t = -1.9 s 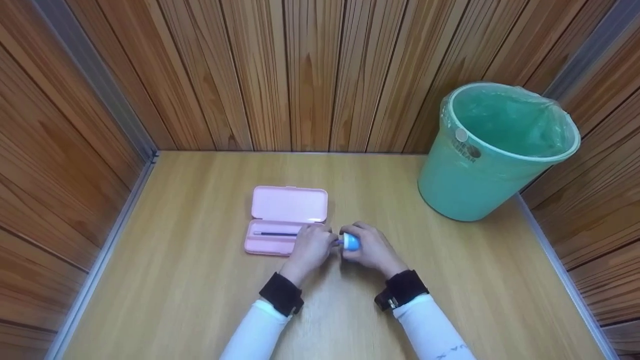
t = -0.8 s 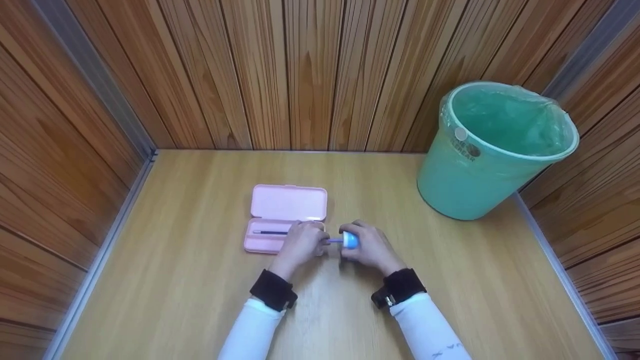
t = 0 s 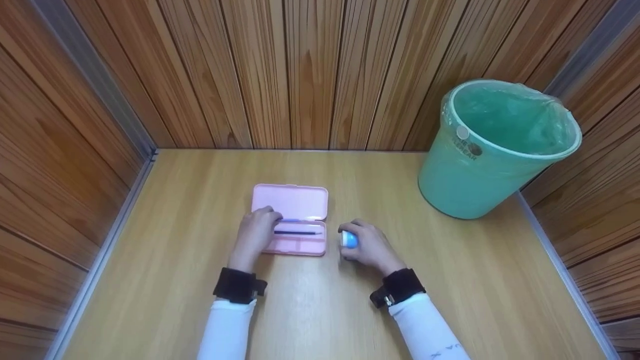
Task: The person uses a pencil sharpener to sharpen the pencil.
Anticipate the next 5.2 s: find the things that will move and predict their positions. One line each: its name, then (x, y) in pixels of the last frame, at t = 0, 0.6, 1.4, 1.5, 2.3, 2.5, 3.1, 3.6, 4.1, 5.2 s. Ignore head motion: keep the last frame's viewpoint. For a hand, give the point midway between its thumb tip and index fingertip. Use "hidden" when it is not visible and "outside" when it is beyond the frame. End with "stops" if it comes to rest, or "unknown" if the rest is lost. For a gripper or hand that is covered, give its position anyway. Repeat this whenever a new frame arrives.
left hand: (286, 221) (294, 228) (297, 228) (297, 228) (358, 247) (359, 245) (363, 240) (364, 241) (358, 240) (356, 239)
right hand: (344, 240) (344, 240) (344, 240) (344, 240) (354, 234) (357, 236) (364, 244) (373, 242) (365, 246) (364, 247)

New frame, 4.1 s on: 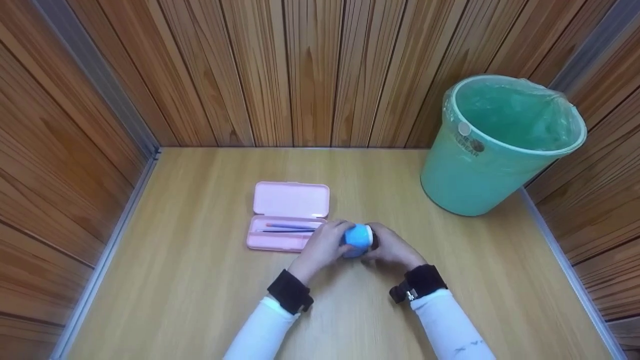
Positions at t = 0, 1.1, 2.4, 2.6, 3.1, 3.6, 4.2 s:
clear shavings drawer: hidden hidden (373, 242) (376, 245) (396, 233) (414, 185) (492, 107)
right hand: (367, 244) (366, 245) (375, 244) (386, 245) (409, 234) (429, 190) (503, 111)

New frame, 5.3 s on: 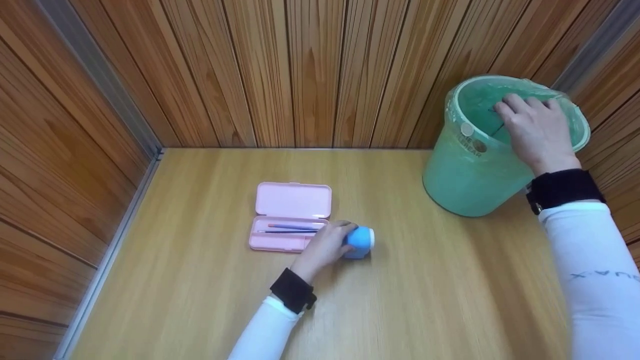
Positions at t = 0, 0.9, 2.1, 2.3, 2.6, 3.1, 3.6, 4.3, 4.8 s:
clear shavings drawer: hidden hidden (423, 195) (410, 219) (396, 240) (380, 250) (377, 248) (374, 248) hidden
right hand: (509, 112) (504, 118) (435, 198) (422, 221) (408, 242) (393, 252) (386, 250) (376, 247) (371, 247)

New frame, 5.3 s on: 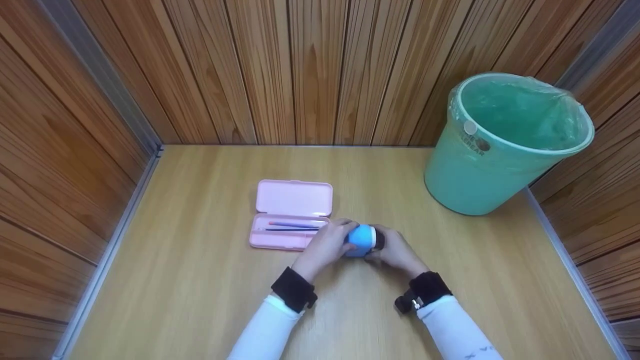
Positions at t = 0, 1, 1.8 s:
right hand: (369, 243) (368, 225) unknown

